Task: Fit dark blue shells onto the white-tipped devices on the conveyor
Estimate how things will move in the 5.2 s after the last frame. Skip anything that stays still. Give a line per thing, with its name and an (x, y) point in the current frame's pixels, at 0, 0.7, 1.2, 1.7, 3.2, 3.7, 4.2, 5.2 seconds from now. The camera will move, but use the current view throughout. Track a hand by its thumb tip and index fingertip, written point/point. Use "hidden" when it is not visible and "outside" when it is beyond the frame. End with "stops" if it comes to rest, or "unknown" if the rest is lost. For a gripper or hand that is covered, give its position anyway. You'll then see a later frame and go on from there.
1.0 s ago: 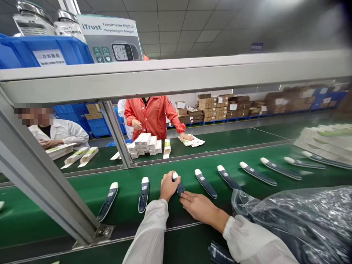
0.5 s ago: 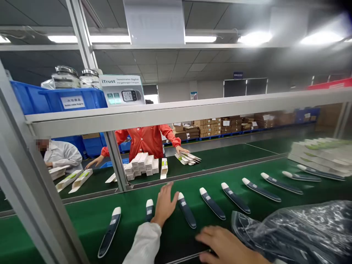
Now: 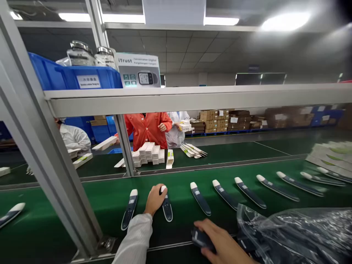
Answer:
clear plastic bag of dark blue shells: (300, 236) (300, 236) (300, 236) (300, 236) outside outside outside outside
dark blue shell: (202, 239) (180, 207) hidden hidden hidden hidden hidden hidden
white-tipped blue device: (166, 203) (179, 202) (153, 197) hidden hidden hidden hidden hidden
white-tipped blue device: (200, 199) (200, 199) (200, 199) (159, 208) hidden hidden hidden hidden
left hand: (165, 189)/(166, 189) (177, 188)/(176, 188) (174, 182)/(170, 174) (162, 189)/(163, 187) (231, 220)/(231, 219) outside/(329, 238) (327, 250)/(312, 230) outside
right hand: (200, 237)/(190, 222) (185, 222)/(178, 215) (205, 261)/(207, 258) (193, 242)/(186, 238) outside unknown

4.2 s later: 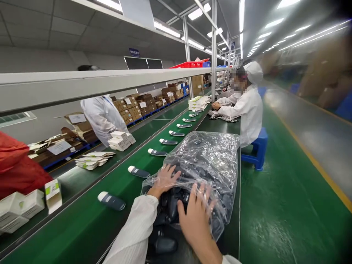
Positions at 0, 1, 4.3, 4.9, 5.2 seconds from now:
clear plastic bag of dark blue shells: (198, 180) (187, 199) outside stops
white-tipped blue device: hidden hidden outside outside (57, 261)
left hand: (181, 173)/(178, 167) (155, 229)/(163, 211) outside (74, 235)/(71, 229) (85, 228)/(85, 226)
right hand: (182, 200)/(195, 185) (153, 248)/(165, 215) outside (91, 250)/(93, 234) (94, 248)/(102, 236)

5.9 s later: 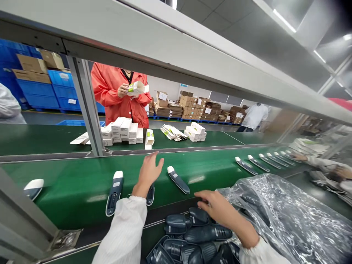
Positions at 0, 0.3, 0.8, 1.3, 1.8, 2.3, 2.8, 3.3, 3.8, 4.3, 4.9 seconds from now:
dark blue shell: (199, 216) (197, 211) (168, 189) (177, 190) (182, 185) (165, 193) (174, 188) (180, 184) hidden hidden hidden
white-tipped blue device: (178, 180) (156, 187) (167, 185) (174, 183) (179, 179) (163, 188) (170, 183) (177, 179) hidden hidden hidden
white-tipped blue device: hidden hidden hidden hidden hidden hidden hidden hidden hidden (150, 185) (160, 183)
left hand: (163, 160)/(159, 152) (159, 172)/(159, 166) (166, 175)/(163, 166) (174, 175)/(169, 165) (180, 176)/(175, 162) (166, 174)/(167, 165) (171, 173)/(168, 166) (174, 174)/(169, 160) unknown
right hand: (198, 201)/(191, 194) (199, 214)/(191, 198) (174, 192)/(169, 190) (180, 202)/(176, 199) (187, 193)/(180, 184) (194, 205)/(193, 207) (173, 195)/(172, 183) (181, 193)/(179, 181) unknown

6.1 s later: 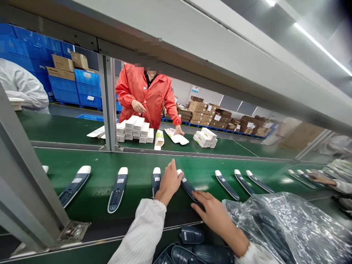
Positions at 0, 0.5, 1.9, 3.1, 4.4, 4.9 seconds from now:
dark blue shell: (190, 191) (166, 194) hidden hidden hidden hidden
dark blue shell: (192, 235) (189, 218) (190, 186) hidden hidden hidden
dark blue shell: hidden hidden (186, 227) (181, 193) hidden hidden
dark blue shell: hidden hidden hidden hidden (195, 234) (197, 190)
white-tipped blue device: (187, 186) (167, 188) hidden hidden hidden hidden
white-tipped blue device: hidden hidden hidden hidden (168, 184) (184, 184)
left hand: (180, 171)/(173, 160) (167, 174)/(167, 170) (186, 182)/(181, 166) (180, 175)/(176, 168) (173, 174)/(173, 166) (182, 174)/(179, 168)
right hand: (193, 207)/(189, 195) (189, 208)/(181, 203) (193, 192)/(191, 183) (184, 202)/(181, 189) (201, 239)/(194, 228) (198, 194)/(195, 186)

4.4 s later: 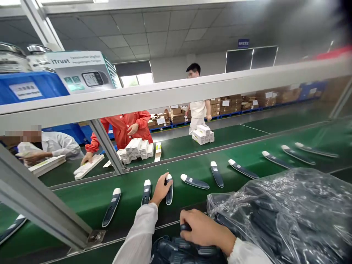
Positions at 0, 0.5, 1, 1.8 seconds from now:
dark blue shell: (186, 228) (188, 190) (190, 186) (144, 201)
white-tipped blue device: (169, 189) (181, 187) (188, 183) (145, 197)
white-tipped blue device: (195, 182) (195, 182) (195, 182) (171, 186)
left hand: (171, 180)/(170, 173) (178, 178)/(175, 173) (186, 176)/(183, 171) (175, 177)/(175, 176)
right hand: (185, 232)/(180, 223) (189, 193)/(187, 187) (193, 193)/(190, 185) (192, 208)/(186, 201)

